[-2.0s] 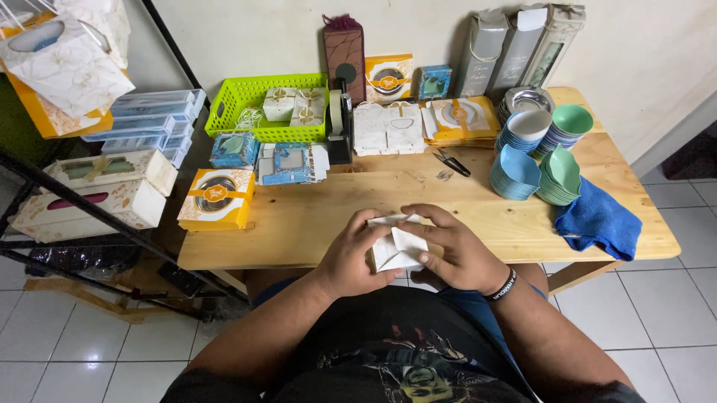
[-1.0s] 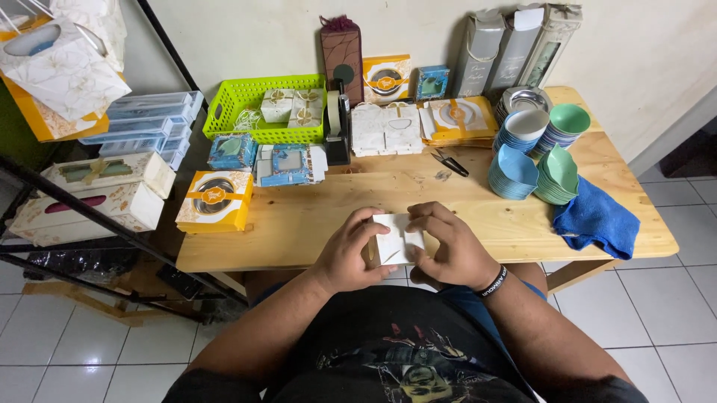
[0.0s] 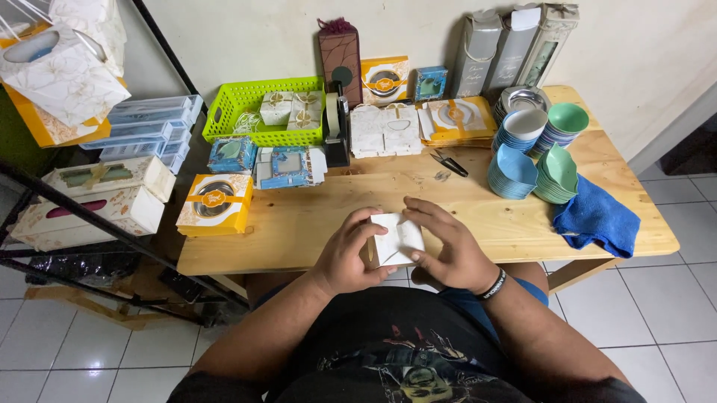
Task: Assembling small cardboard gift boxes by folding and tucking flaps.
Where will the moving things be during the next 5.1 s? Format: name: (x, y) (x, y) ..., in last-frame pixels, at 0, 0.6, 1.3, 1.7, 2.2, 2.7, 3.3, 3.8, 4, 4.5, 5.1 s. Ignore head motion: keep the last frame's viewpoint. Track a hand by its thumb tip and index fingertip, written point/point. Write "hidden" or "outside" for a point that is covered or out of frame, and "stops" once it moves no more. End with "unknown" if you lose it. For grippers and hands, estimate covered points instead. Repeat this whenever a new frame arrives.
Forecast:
small white cardboard gift box: (395, 240) (393, 239) (393, 241) (395, 243) (389, 236) (403, 216) (389, 158) (388, 167) (387, 170) (393, 177) (400, 189)
left hand: (394, 267)/(384, 232) (392, 268)/(379, 230) (393, 269)/(381, 229) (394, 273)/(383, 233) (382, 256)/(371, 218) (378, 250)/(378, 184) (384, 185)/(364, 134) (383, 191)/(360, 133) (386, 197)/(366, 140) (389, 205)/(370, 143) (383, 193)/(385, 160)
right hand: (407, 250)/(399, 217) (407, 264)/(398, 231) (404, 270)/(391, 238) (411, 258)/(402, 227) (410, 270)/(407, 209) (416, 180)/(396, 199) (443, 111)/(429, 99) (427, 133)/(404, 123) (428, 130)/(408, 122) (421, 137)/(411, 121) (412, 138)/(405, 137)

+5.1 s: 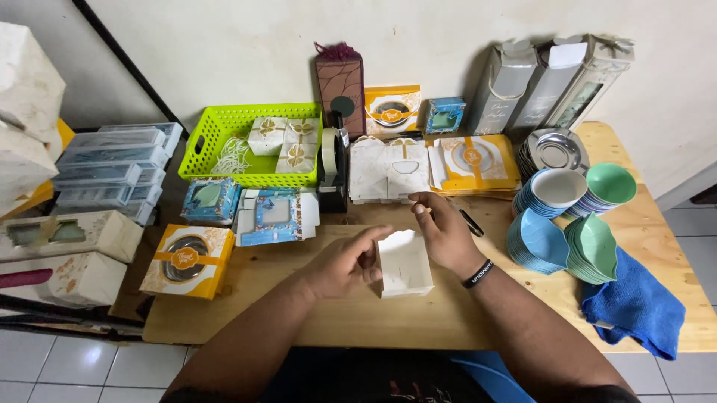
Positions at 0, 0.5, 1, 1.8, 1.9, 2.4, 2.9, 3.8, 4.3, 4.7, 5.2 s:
small white cardboard gift box: (403, 263) (404, 268) (404, 264) (400, 267) (398, 263) (395, 260) (392, 257) stops
black thread snips: (469, 222) (469, 222) (469, 222) (442, 226) stops
left hand: (382, 275)/(387, 228) (371, 241)/(378, 230) (370, 253)/(372, 241) (391, 307)/(371, 235) (390, 303)/(371, 234) (390, 301)/(370, 233) (386, 296)/(365, 233) (387, 295)/(369, 236) stops
right hand: (421, 202)/(412, 195) (440, 209)/(416, 206) (429, 227)/(415, 224) (442, 237)/(440, 220) (440, 235)/(438, 221) (435, 236)/(435, 223) stops

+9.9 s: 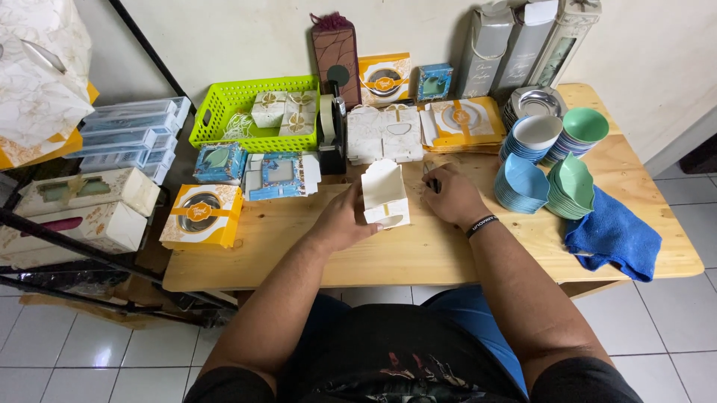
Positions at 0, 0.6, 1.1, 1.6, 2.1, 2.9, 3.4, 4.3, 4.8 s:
small white cardboard gift box: (385, 195) (385, 195) (385, 195) (385, 194) (386, 196) (384, 193) (375, 185) (372, 192) (364, 187)
black thread snips: (434, 184) (433, 184) (433, 185) (433, 186) (431, 187) (431, 185) (429, 185) (420, 186) (414, 196)
left hand: (382, 232)/(365, 181) (382, 232)/(364, 180) (381, 233)/(364, 183) (383, 232)/(365, 182) (383, 232)/(365, 182) (380, 227)/(355, 178) (380, 219)/(343, 177) (374, 220)/(349, 166) (373, 211)/(337, 163)
right hand: (427, 191)/(426, 180) (427, 190)/(426, 179) (427, 191)/(426, 180) (425, 191)/(425, 180) (427, 193)/(425, 179) (435, 197)/(429, 174) (432, 198)/(425, 175) (423, 178)/(421, 179) (406, 203)/(411, 187)

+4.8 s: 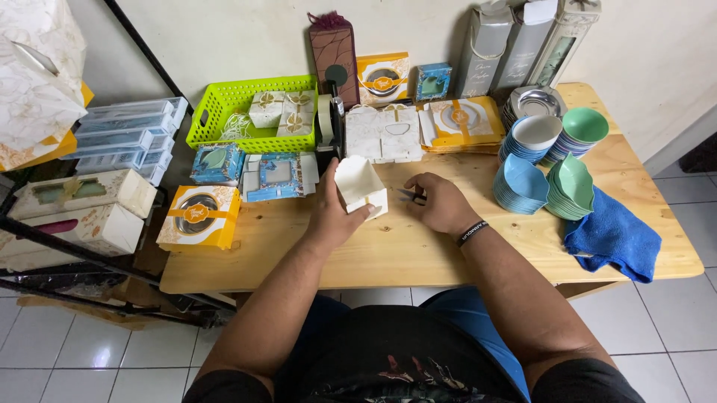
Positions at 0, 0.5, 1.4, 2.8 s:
small white cardboard gift box: (362, 188) (383, 190) (381, 183) (387, 183)
black thread snips: (412, 196) (421, 187) (418, 190) (495, 143)
left hand: (371, 212)/(334, 163) (376, 223)/(357, 183) (370, 213)/(362, 210) (371, 215)/(368, 212)
right hand: (404, 203)/(409, 187) (411, 193)/(412, 178) (404, 192)/(402, 180) (488, 147)/(493, 135)

